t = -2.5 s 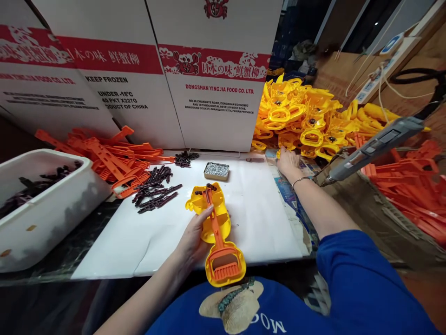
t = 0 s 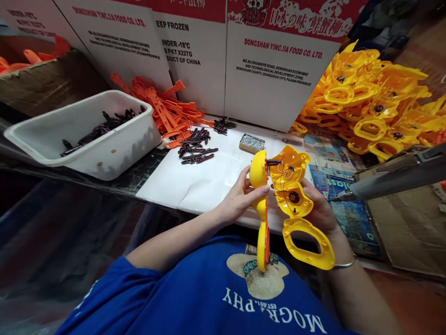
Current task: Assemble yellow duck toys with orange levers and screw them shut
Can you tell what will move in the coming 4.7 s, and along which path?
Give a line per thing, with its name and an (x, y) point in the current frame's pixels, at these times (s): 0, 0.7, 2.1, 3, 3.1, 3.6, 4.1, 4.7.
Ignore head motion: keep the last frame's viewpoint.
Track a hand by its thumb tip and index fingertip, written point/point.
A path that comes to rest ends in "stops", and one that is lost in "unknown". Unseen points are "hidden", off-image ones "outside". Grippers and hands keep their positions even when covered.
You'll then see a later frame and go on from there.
yellow duck shell half with orange lever: (261, 205) (266, 202) (261, 202) (263, 205) (263, 205) (266, 207) (268, 207) (250, 192)
yellow duck shell cover half: (295, 200) (286, 202) (281, 204) (283, 206) (283, 206) (282, 206) (280, 206) (267, 196)
left hand: (272, 187)/(264, 168) (279, 190)/(260, 167) (270, 184)/(253, 168) (275, 189)/(257, 169) (276, 190)/(257, 169) (279, 191)/(260, 169) (280, 193)/(260, 171) (262, 195)/(254, 170)
right hand: (299, 187)/(283, 175) (287, 194)/(280, 178) (284, 194)/(277, 181) (285, 197)/(278, 181) (284, 197)/(278, 181) (283, 198)/(277, 181) (279, 198)/(275, 182) (261, 202)/(287, 161)

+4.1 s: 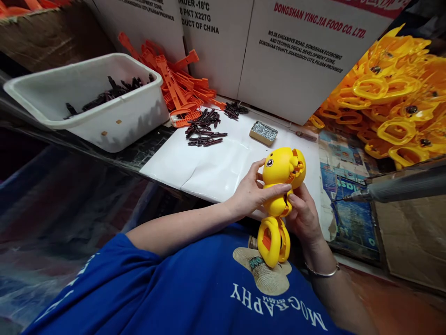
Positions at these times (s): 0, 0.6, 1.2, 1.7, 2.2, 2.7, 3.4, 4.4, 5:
yellow duck shell half with orange lever: (275, 200) (260, 181) (254, 178) (254, 179) (250, 184) (249, 182) (250, 181) (252, 183) (249, 186)
yellow duck shell cover half: (287, 200) (277, 188) (272, 186) (270, 188) (271, 195) (267, 192) (267, 190) (271, 197) (268, 199)
left hand: (291, 187)/(271, 162) (273, 187)/(265, 159) (257, 193)/(262, 169) (254, 194)/(259, 172) (252, 206)/(258, 169) (254, 201)/(260, 176) (257, 199)/(261, 175) (255, 210)/(257, 165) (270, 214)/(252, 154)
right hand: (289, 192)/(285, 175) (269, 193)/(306, 153) (266, 196)/(319, 161) (266, 199)/(316, 162) (264, 208)/(321, 177) (261, 203)/(313, 168) (263, 200)/(312, 165) (267, 207)/(318, 177) (261, 206)/(305, 181)

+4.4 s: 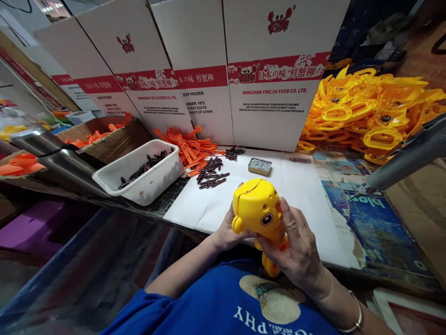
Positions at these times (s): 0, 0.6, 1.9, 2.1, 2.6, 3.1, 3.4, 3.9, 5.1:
yellow duck shell half with orange lever: (247, 212) (242, 214) (249, 216) (248, 217) (248, 219) (246, 219) (247, 219) (250, 218) (255, 218)
yellow duck shell cover half: (265, 221) (258, 223) (262, 224) (261, 225) (260, 228) (257, 228) (258, 228) (260, 227) (260, 232)
left hand: (255, 236)/(253, 196) (258, 235)/(242, 188) (260, 231)/(250, 191) (262, 235)/(250, 193) (262, 239)/(249, 200) (258, 241)/(246, 201) (260, 241)/(248, 203) (251, 212)/(250, 190) (263, 236)/(254, 192)
right hand: (263, 231)/(285, 198) (259, 232)/(277, 203) (253, 232)/(270, 190) (254, 231)/(270, 193) (255, 237)/(268, 197) (256, 235)/(264, 197) (253, 237)/(265, 197) (255, 231)/(267, 189) (271, 229)/(270, 194)

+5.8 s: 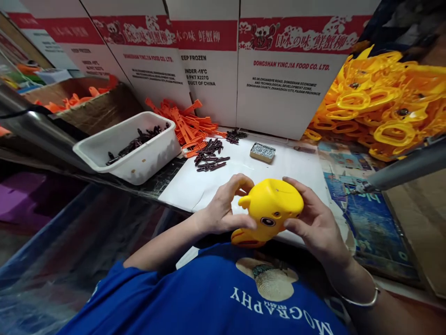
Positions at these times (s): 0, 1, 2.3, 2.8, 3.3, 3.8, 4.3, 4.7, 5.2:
yellow duck shell half with orange lever: (267, 203) (277, 196) (268, 202) (260, 198) (261, 196) (253, 201) (248, 203) (250, 203) (258, 227)
yellow duck shell cover half: (268, 216) (284, 205) (274, 208) (265, 204) (260, 202) (254, 211) (250, 220) (251, 219) (259, 248)
left hand: (261, 221)/(256, 195) (284, 229)/(276, 198) (278, 237)/(261, 217) (266, 224)/(266, 204) (256, 221)/(261, 204) (250, 232)/(256, 209) (255, 249)/(258, 194) (261, 246)/(256, 184) (265, 285)/(263, 214)
right hand: (280, 220)/(282, 180) (284, 214)/(277, 193) (269, 224)/(265, 203) (264, 218)/(264, 201) (256, 216)/(262, 199) (254, 231)/(254, 207) (254, 245)/(260, 192) (258, 235)/(259, 196) (266, 274)/(262, 213)

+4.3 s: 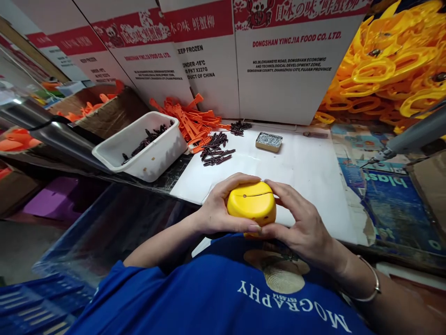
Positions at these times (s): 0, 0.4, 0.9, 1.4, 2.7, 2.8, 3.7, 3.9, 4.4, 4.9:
yellow duck shell half with orange lever: (251, 194) (253, 194) (261, 217) (270, 197) (278, 201) (277, 200) (265, 185) (266, 187) (266, 194) (252, 190)
yellow duck shell cover half: (253, 210) (255, 209) (262, 237) (275, 212) (282, 213) (281, 211) (270, 191) (270, 193) (272, 202) (253, 203)
left hand: (258, 239)/(261, 184) (265, 236)/(258, 174) (270, 273)/(265, 204) (277, 231)/(267, 188) (276, 235)/(271, 205) (277, 233)/(271, 208) (272, 208)/(271, 195) (273, 210)/(272, 198) (275, 229)/(268, 211) (242, 210)/(250, 170)
right hand: (259, 234)/(263, 183) (262, 225)/(262, 186) (270, 262)/(265, 204) (286, 212)/(277, 175) (310, 185)/(297, 184) (310, 183)/(296, 181) (273, 199)/(269, 188) (273, 202)/(269, 191) (268, 221)/(267, 205) (250, 220)/(260, 195)

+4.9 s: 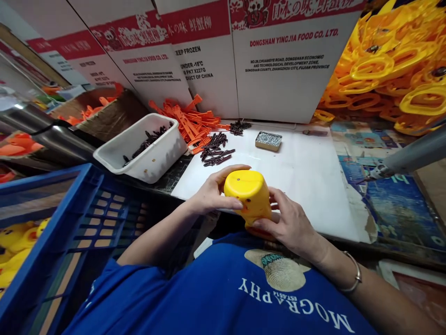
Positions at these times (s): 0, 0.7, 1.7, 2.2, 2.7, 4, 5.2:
yellow duck shell half with orange lever: (251, 189) (260, 197) (244, 221) (254, 258) (245, 246) (247, 184) (252, 183)
yellow duck shell cover half: (252, 202) (261, 211) (247, 206) (258, 247) (247, 231) (249, 178) (254, 178)
left hand: (241, 209)/(248, 169) (275, 236)/(260, 192) (257, 197)/(280, 164) (266, 334)/(295, 237) (272, 246)/(277, 221) (268, 205)/(271, 181) (283, 187)/(272, 184)
right hand: (250, 219)/(260, 194) (275, 211)/(262, 189) (300, 252)/(240, 186) unknown

